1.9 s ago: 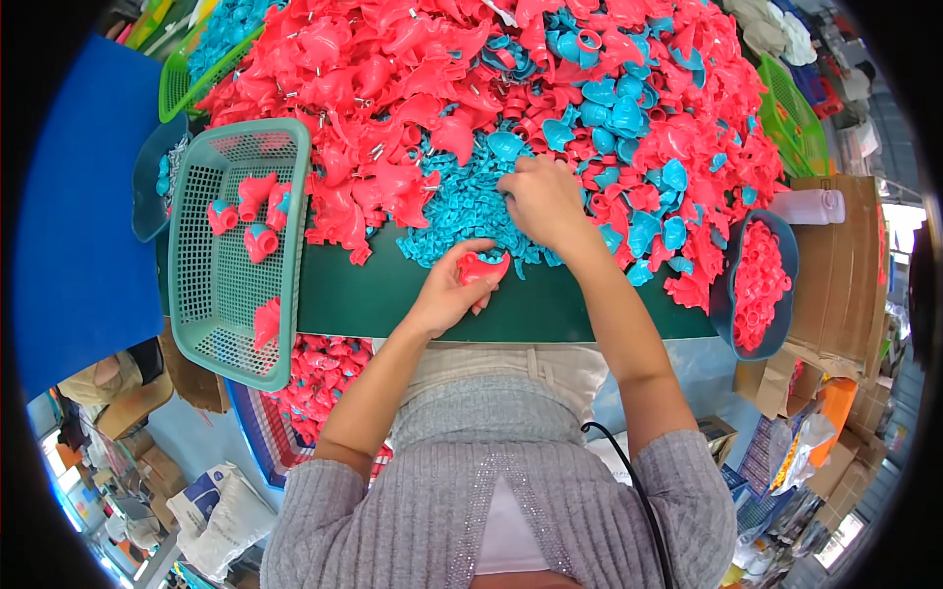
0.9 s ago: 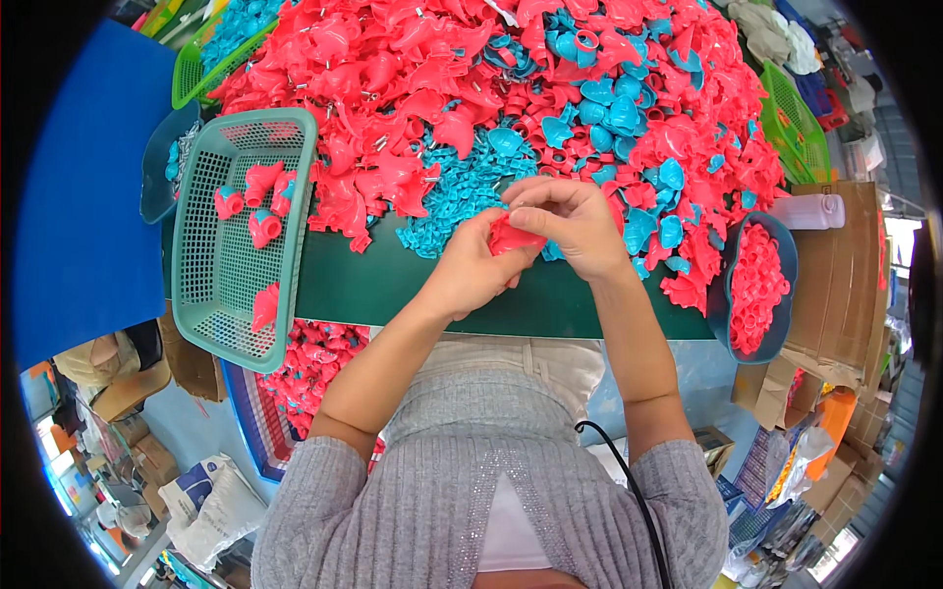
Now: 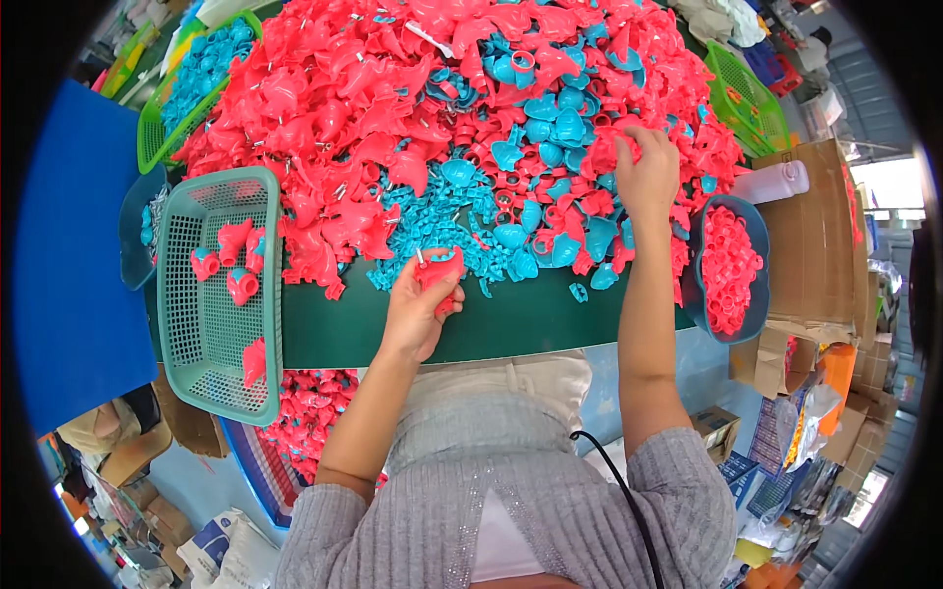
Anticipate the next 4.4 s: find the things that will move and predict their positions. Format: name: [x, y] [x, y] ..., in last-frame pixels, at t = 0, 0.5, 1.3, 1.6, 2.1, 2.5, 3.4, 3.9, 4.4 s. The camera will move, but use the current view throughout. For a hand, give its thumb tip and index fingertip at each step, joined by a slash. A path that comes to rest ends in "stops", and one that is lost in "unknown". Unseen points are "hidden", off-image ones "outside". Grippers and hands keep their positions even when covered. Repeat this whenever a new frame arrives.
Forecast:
red plastic toy body shell: [439, 272] [437, 263] [450, 255] [446, 255] [473, 242] [475, 247] [461, 252] [450, 254] [460, 258]
blue plastic belly piece: hidden hidden hidden [535, 202] [464, 248] [466, 257] [445, 260] [422, 261] [432, 261]
small metal pin: [420, 256] [416, 248] [426, 240] [419, 233] [446, 224] [449, 232] [433, 234] [415, 242] [428, 243]
left hand: [455, 275]/[446, 253] [450, 263]/[443, 244] [470, 254]/[458, 242] [425, 233]/[451, 229] [422, 228]/[468, 209] [427, 233]/[472, 215] [414, 237]/[463, 225] [436, 247]/[444, 230] [446, 250]/[456, 237]
right hand: [620, 140]/[627, 132] [577, 169]/[586, 153] [542, 213]/[527, 200] [552, 208]/[546, 199] [481, 265]/[482, 252] [482, 271]/[486, 262] [593, 168]/[620, 146] [555, 163]/[566, 123] [578, 111]/[587, 83]

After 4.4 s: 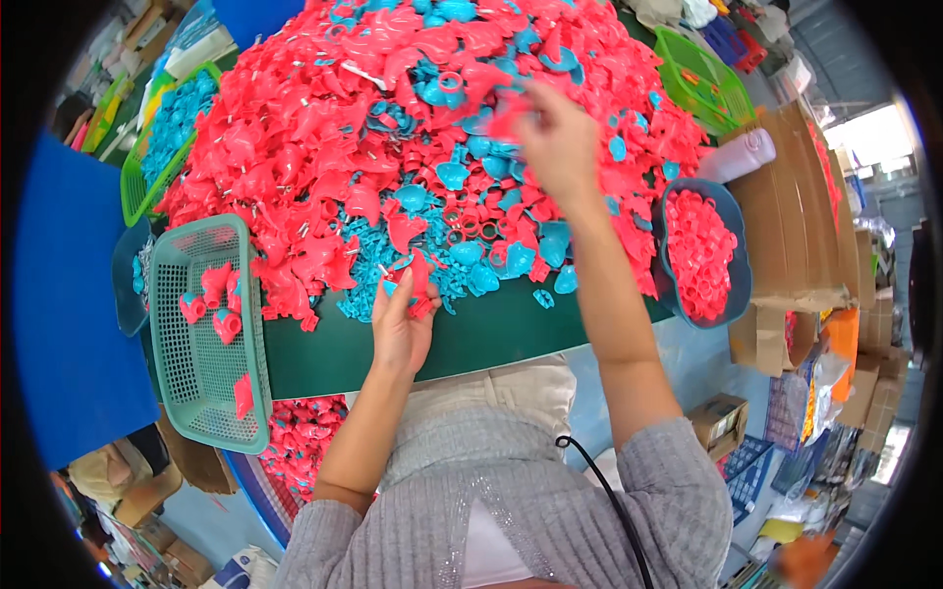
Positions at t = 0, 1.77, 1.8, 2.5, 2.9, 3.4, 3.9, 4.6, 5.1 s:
red plastic toy body shell: [417, 281] [430, 281] [431, 281] [427, 284] [447, 296] [343, 278] [362, 256] [388, 240] [377, 252]
blue plastic belly piece: [390, 287] [425, 297] [426, 295] [422, 297] [421, 316] hidden hidden hidden hidden
red plastic toy half cover: hidden [439, 280] [440, 279] [436, 282] [450, 294] [344, 278] [361, 257] [387, 240] [377, 252]
small metal pin: [385, 271] [406, 254] [407, 255] [408, 256] [427, 290] hidden hidden hidden hidden
left hand: [401, 275]/[412, 262] [378, 270]/[427, 243] [377, 275]/[429, 243] [376, 284]/[433, 251] [461, 310]/[442, 273] [319, 273]/[342, 260] [322, 249]/[357, 234] [343, 233]/[394, 218] [336, 259]/[381, 231]
right hand: [508, 121]/[514, 92] [439, 314]/[424, 259] [441, 314]/[424, 261] [442, 316]/[422, 267] [476, 277]/[459, 233] [432, 198]/[429, 188] [447, 181]/[449, 174] [414, 283]/[414, 246] [405, 296]/[408, 269]

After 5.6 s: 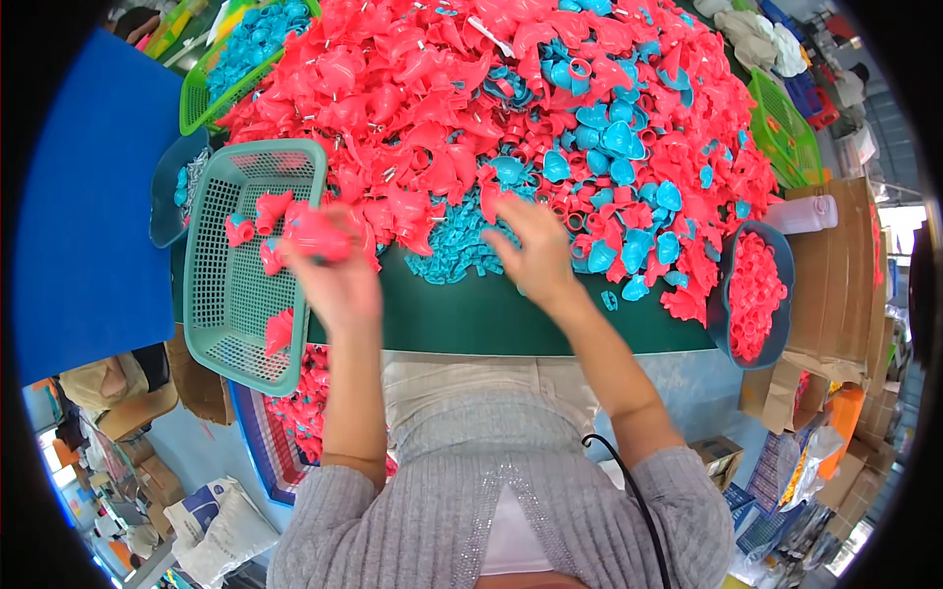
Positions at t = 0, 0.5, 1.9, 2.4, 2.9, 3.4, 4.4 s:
red plastic toy body shell: [323, 234] [251, 232] stops
red plastic toy body shell: [491, 202] [460, 255] [504, 247] [498, 259] [473, 288] [463, 272] [500, 278]
small blue plastic strip: hidden hidden [556, 226] [513, 243] [481, 270] [468, 253] hidden
left hand: [283, 244]/[316, 213] [422, 215]/[471, 230] [512, 244]/[504, 230] [514, 256]/[514, 244] [491, 282]/[488, 270] [470, 264]/[469, 254] [502, 268]/[504, 258]
right hand: [487, 242]/[495, 211] [508, 264]/[504, 256] [550, 231]/[549, 219] [525, 257]/[524, 238] [496, 275]/[489, 263] [508, 212]/[505, 208] [494, 246]/[485, 235]

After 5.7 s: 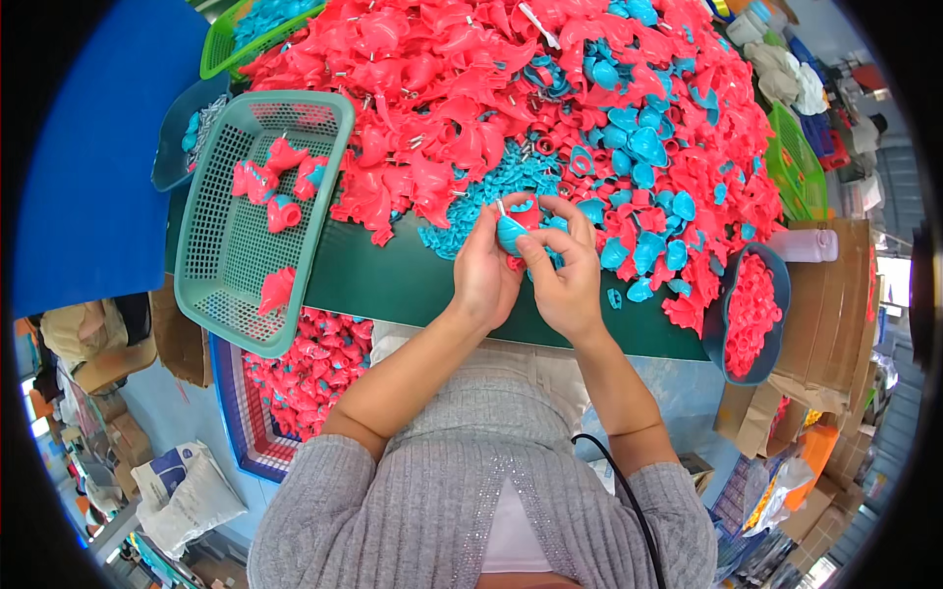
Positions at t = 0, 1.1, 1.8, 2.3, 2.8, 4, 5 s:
red plastic toy body shell: [522, 224] [514, 240] [512, 194] [488, 212] [514, 245] [495, 264] [485, 184]
blue plastic belly piece: [511, 236] [498, 250] [487, 204] [473, 234] [499, 245] [478, 270] hidden
red plastic toy half cover: hidden hidden [556, 241] [529, 221] [525, 244] [502, 263] [488, 183]
small blue plastic strip: [520, 206] [514, 219] [509, 176] [480, 194] hidden [502, 243] hidden
small metal pin: [501, 208] [494, 216] [484, 176] [455, 206] [499, 211] [480, 242] hidden
left hand: [479, 207]/[521, 198] [487, 215]/[522, 218] [536, 207]/[512, 179] [521, 216]/[483, 189] [448, 201]/[518, 204] [511, 255]/[505, 237] [451, 169]/[488, 160]
right hand: [522, 243]/[524, 240] [665, 173]/[680, 173] [574, 240]/[561, 224] [540, 219]/[543, 193] [528, 271]/[526, 221] [527, 238]/[512, 230] [573, 167]/[584, 162]

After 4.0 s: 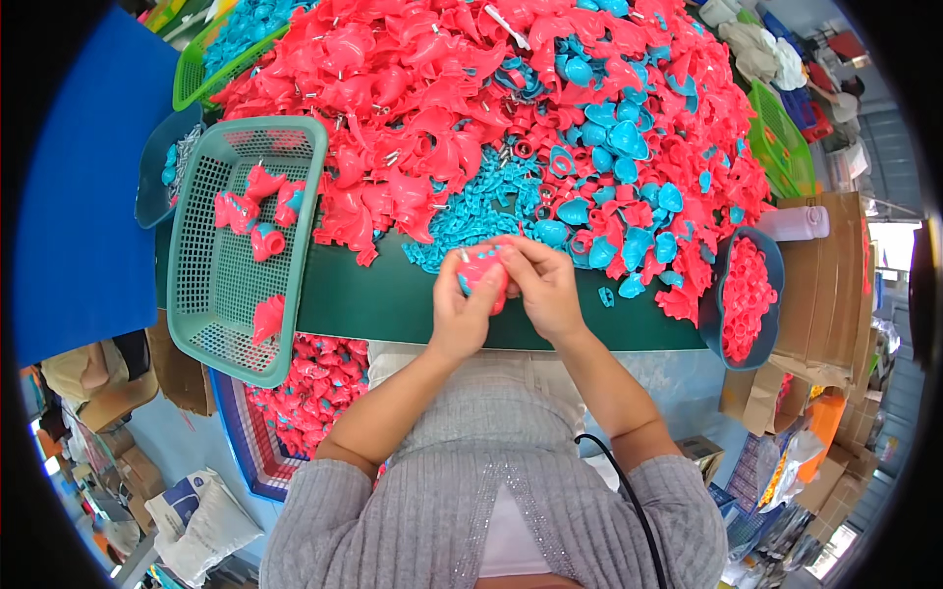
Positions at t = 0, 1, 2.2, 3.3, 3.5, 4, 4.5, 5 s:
red plastic toy body shell: [482, 275] [464, 195] [473, 194] [276, 242] stops
red plastic toy body shell: hidden hidden hidden [448, 175] [435, 229] [471, 258] [471, 216] [511, 256]
red plastic toy half cover: [488, 275] [467, 196] [475, 194] hidden hidden hidden hidden hidden
red plastic ring: hidden hidden [494, 232] [263, 262] stops
left hand: [497, 266]/[489, 248] [428, 186]/[465, 172] [431, 182]/[486, 176] [407, 209]/[405, 190] [446, 225]/[446, 211] [484, 258]/[477, 248] [500, 215]/[494, 211] [545, 267]/[536, 263]
right hand: [511, 247]/[495, 240] [553, 168]/[564, 163] [496, 252]/[508, 219] [457, 203]/[460, 209] [516, 212]/[514, 207] [514, 213]/[524, 207] [516, 229]/[519, 221] [546, 249]/[545, 242]

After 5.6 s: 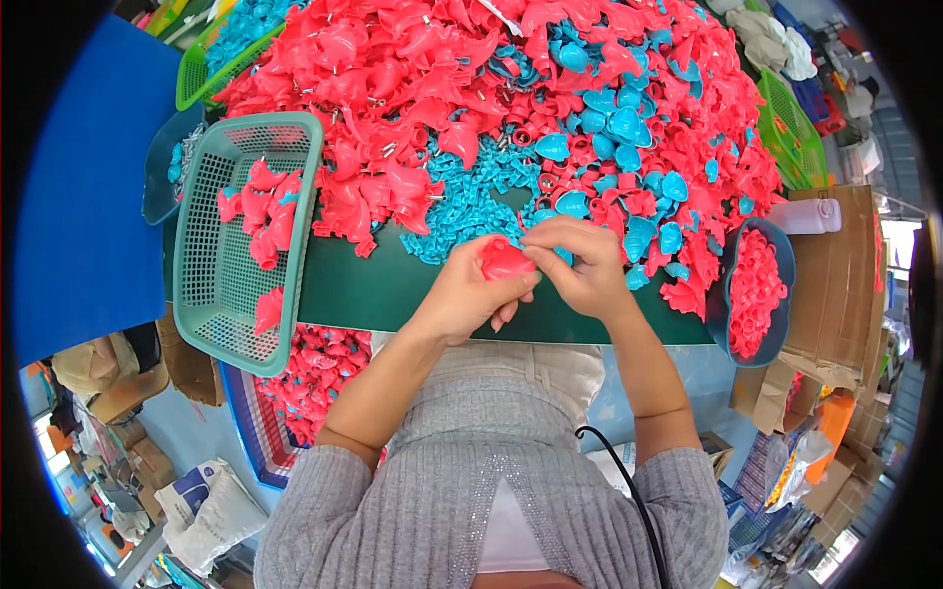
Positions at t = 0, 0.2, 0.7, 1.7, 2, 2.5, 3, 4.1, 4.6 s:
red plastic toy body shell: [504, 262] [476, 259] [459, 257] [512, 251] [521, 267] [505, 260] [508, 261] [476, 217] [495, 218]
blue plastic belly piece: [553, 146] [553, 146] [553, 146] [553, 146] [553, 146] [553, 146] [553, 146] [521, 235] [489, 229]
small blue plastic strip: [517, 243] [483, 243] [464, 240] hidden hidden hidden hidden [478, 199] [493, 202]
small metal pin: hidden hidden hidden hidden [517, 247] [505, 243] hidden [455, 199] [472, 202]
left hand: [532, 273]/[525, 264] [504, 266]/[500, 258] [478, 257]/[475, 249] [526, 252]/[529, 242] [532, 270]/[535, 258] [518, 263]/[521, 256] [522, 263]/[528, 258] [496, 213]/[491, 200] [443, 206]/[495, 197]
right hand: [531, 257]/[529, 247] [501, 243]/[498, 235] [513, 154]/[513, 150] [514, 234]/[520, 224] [510, 234]/[514, 230] [508, 230]/[511, 228] [491, 229]/[510, 228] [521, 251]/[522, 230] [503, 251]/[503, 241]

